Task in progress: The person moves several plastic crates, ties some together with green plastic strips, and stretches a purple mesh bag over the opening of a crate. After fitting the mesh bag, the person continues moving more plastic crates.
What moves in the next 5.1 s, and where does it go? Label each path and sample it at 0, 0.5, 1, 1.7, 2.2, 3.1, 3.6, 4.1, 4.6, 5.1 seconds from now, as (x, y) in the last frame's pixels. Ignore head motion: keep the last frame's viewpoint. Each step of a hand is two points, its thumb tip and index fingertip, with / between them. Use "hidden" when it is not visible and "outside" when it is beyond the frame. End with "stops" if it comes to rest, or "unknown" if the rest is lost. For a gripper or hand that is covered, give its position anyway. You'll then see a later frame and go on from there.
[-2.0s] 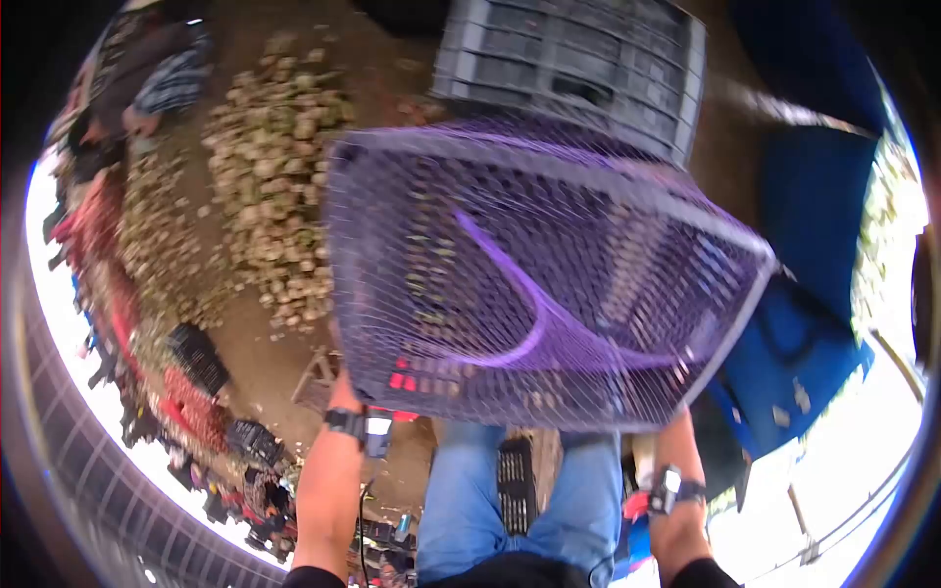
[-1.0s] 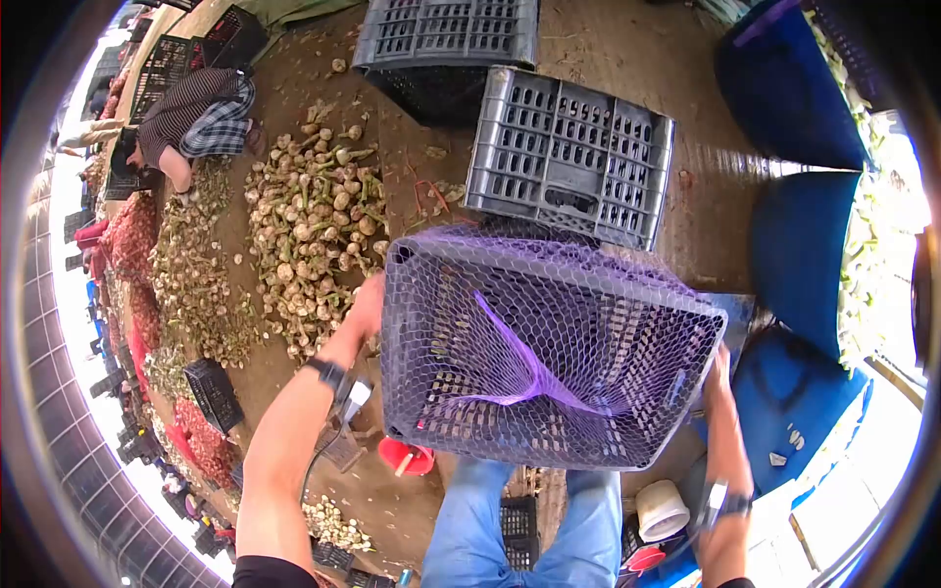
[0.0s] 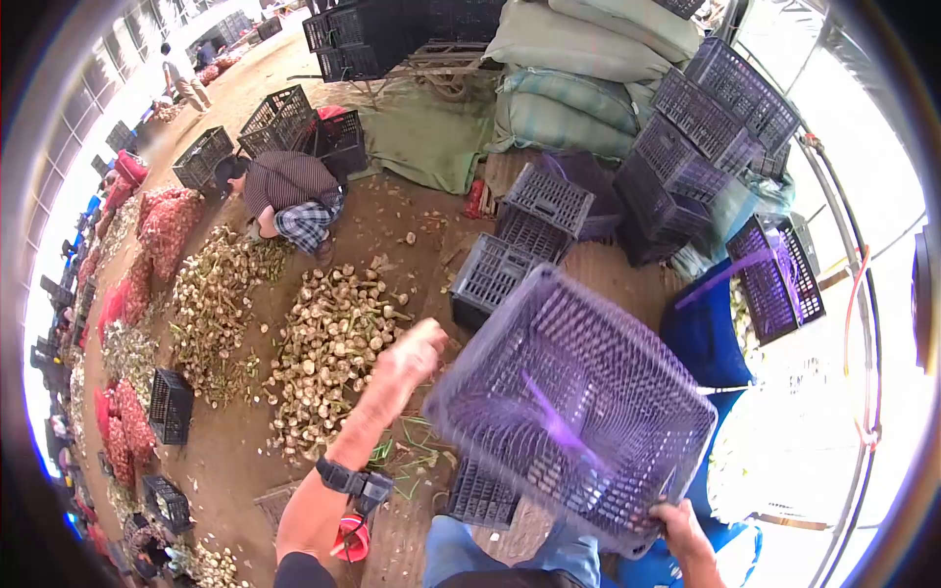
plastic crate covered in purple mesh: (573, 409) (615, 145) (590, 155) stops
dark gray plastic crate: (537, 385) (537, 385) (537, 385) (537, 385) (561, 396) (527, 484) (526, 480) (530, 477) (524, 498) (524, 498)
purple mesh bag: hidden hidden hidden hidden hidden hidden (736, 268) (739, 258) (634, 436) (509, 543)
left hand: (438, 363)/(436, 334) (560, 445)/(553, 445) (568, 537)/(560, 548) (518, 426)/(502, 433) (538, 423)/(545, 426) (616, 502)/(607, 485) (608, 506)/(591, 493) (607, 505)/(590, 503) (634, 422)/(643, 414) outside/(603, 563)
right hand: (657, 511)/(651, 502) (653, 179)/(649, 184) (615, 192)/(614, 203) (600, 368)/(605, 375) (614, 388)/(617, 387) (655, 441)/(648, 448) (768, 321)/(770, 316) (768, 251)/(766, 247) (681, 457)/(677, 458) (623, 543)/(603, 533)

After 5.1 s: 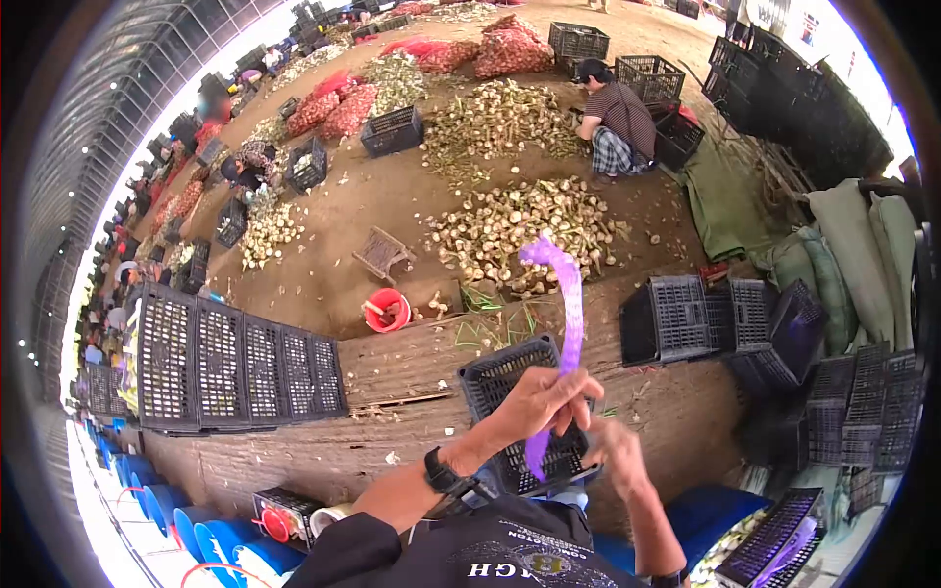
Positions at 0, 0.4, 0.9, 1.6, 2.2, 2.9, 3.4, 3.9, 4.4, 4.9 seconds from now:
purple mesh bag: (566, 338) (558, 404) (572, 419) (549, 388) (564, 387) (543, 408) (536, 401) (582, 416) (553, 447) (564, 433)
left hand: (580, 374)/(598, 396) (563, 419)/(577, 415) (563, 397)/(571, 403) (508, 359)/(521, 368) (542, 358)/(551, 368) (534, 405)/(528, 409) (540, 424)/(545, 426) (606, 451)/(606, 448) (555, 447)/(554, 450) (561, 439)/(556, 449)
right hand: (595, 433)/(584, 428) (577, 397)/(569, 407) (619, 417)/(592, 430) (619, 427)/(610, 433) (651, 413)/(610, 400) (554, 415)/(557, 424) (573, 424)/(569, 438) (618, 442)/(609, 457) (587, 465)/(571, 469) (543, 456)/(552, 457)

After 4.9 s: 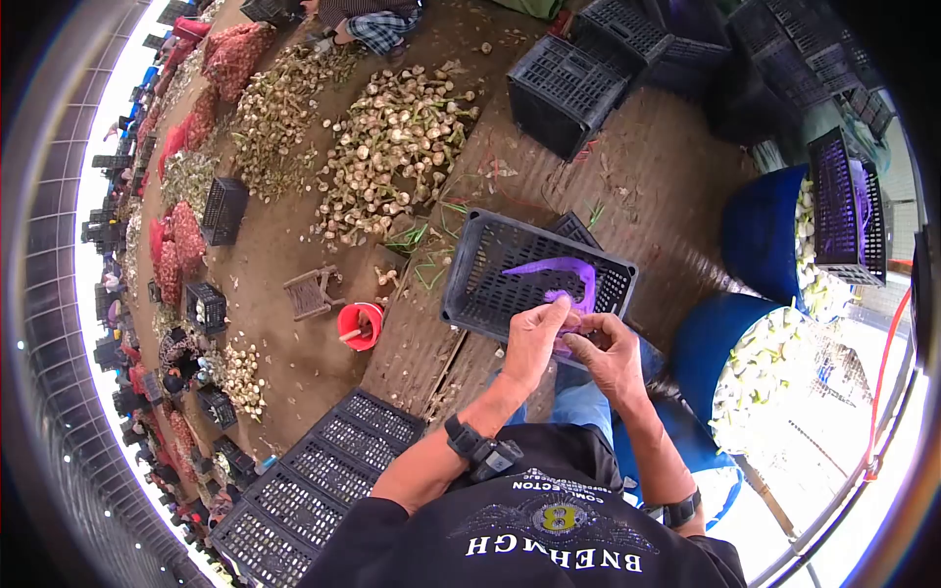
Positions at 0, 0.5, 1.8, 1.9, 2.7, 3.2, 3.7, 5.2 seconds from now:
purple mesh bag: (570, 287) (578, 301) (508, 329) (511, 324) (552, 298) (539, 315) (541, 316) (550, 264)
left hand: (569, 304)/(576, 317) (596, 319)/(596, 321) (419, 247)/(420, 263) (416, 249)/(419, 268) (378, 271)/(391, 273) (349, 265)/(356, 271) (363, 271)/(363, 286) (439, 282)/(433, 295)
right hand: (569, 339)/(580, 327) (594, 330)/(592, 338) (585, 392)/(589, 360) (613, 368)/(615, 361) (713, 324)/(699, 338) (709, 337)/(701, 338) (710, 316)/(703, 338) (677, 275)/(670, 281)

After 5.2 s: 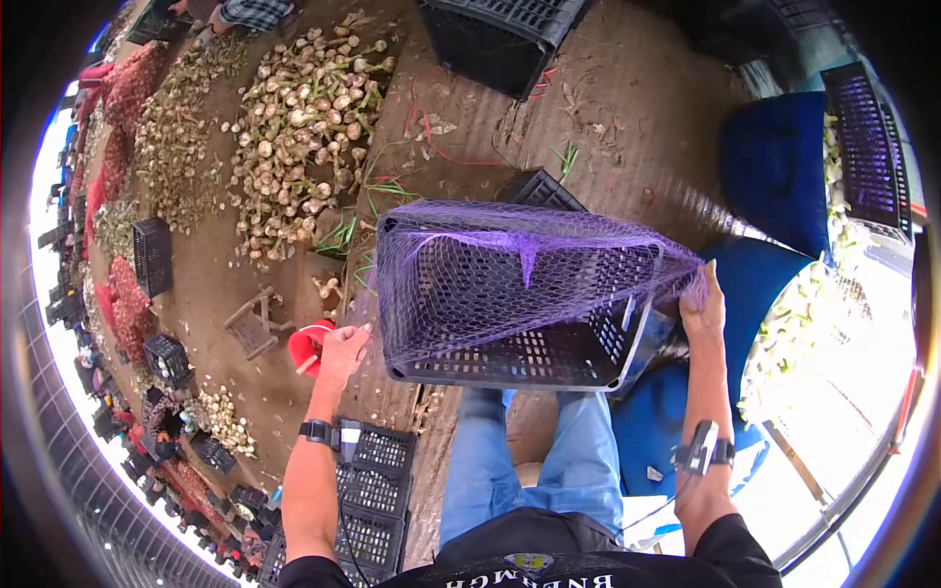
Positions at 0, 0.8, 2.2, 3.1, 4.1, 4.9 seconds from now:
purple mesh bag: (529, 272) (529, 273) (526, 271) (543, 268) (522, 283) (533, 297)
left hand: (369, 325)/(367, 346) (381, 328)/(386, 351) (384, 334)/(387, 355) (384, 334)/(388, 355) (361, 349)/(368, 365) (393, 341)/(403, 341)
right hand: (716, 260)/(707, 270) (671, 273)/(666, 287) (678, 268)/(676, 288) (752, 212)/(732, 216) (669, 348)/(663, 360) (646, 370)/(634, 367)

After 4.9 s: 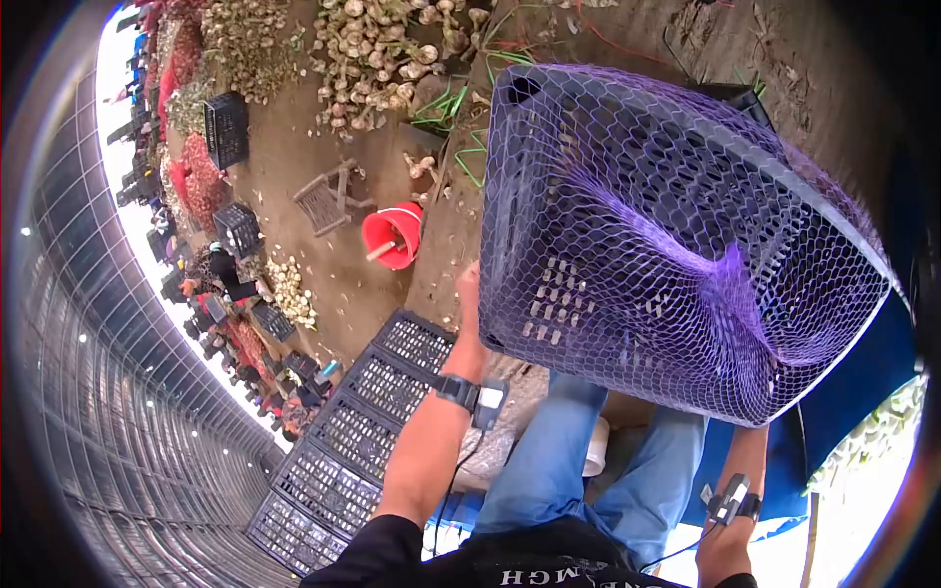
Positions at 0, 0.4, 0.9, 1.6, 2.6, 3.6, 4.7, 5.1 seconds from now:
dark gray plastic crate: (676, 247) (669, 258) (686, 248) (695, 239) (727, 239) hidden hidden hidden
purple mesh bag: (691, 257) (684, 272) (712, 246) (727, 248) (747, 247) hidden hidden hidden
dark gray plastic crate: (735, 103) (735, 103) (735, 103) (735, 103) (735, 103) (735, 103) (654, 182) hidden
left hand: (488, 261)/(501, 264) (468, 265)/(486, 276) (453, 163)/(473, 167) (488, 79)/(474, 105) (414, 305)/(415, 320) (675, 391)/(671, 395) (573, 227)/(526, 219) (540, 327)/(513, 242)
right hand: (769, 400)/(757, 387) (773, 408)/(761, 395) (866, 289)/(838, 272) (849, 193)/(845, 207) (818, 428)/(817, 415) unknown

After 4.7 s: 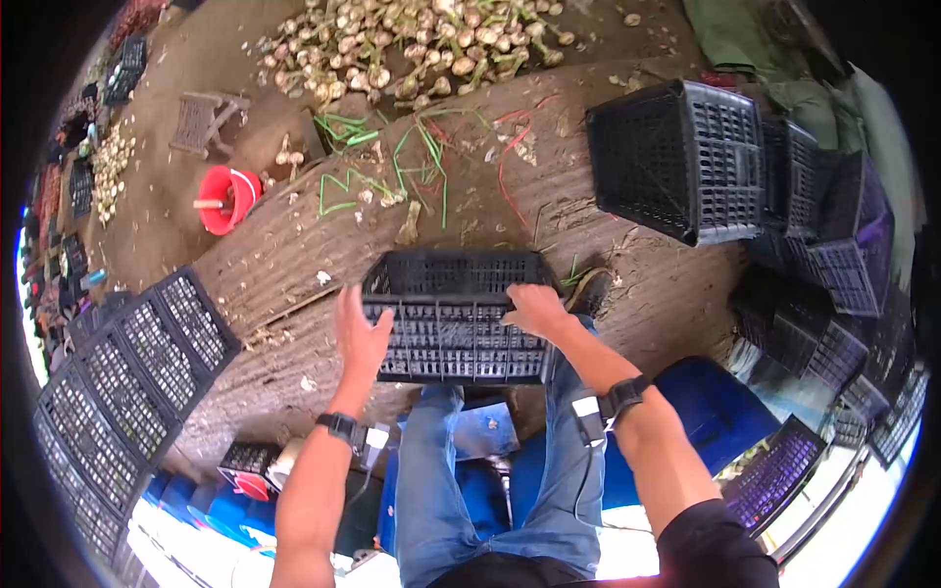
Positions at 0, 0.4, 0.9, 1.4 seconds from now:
dark gray plastic crate: (459, 316) (624, 298) (827, 183) (870, 236)
left hand: (388, 316)/(357, 289) (421, 426)/(389, 357) (718, 373)/(689, 346) (777, 261)/(751, 259)
right hand: (504, 324)/(516, 303) (674, 477)/(718, 463) (791, 300)/(795, 295) (834, 368)/(844, 358)

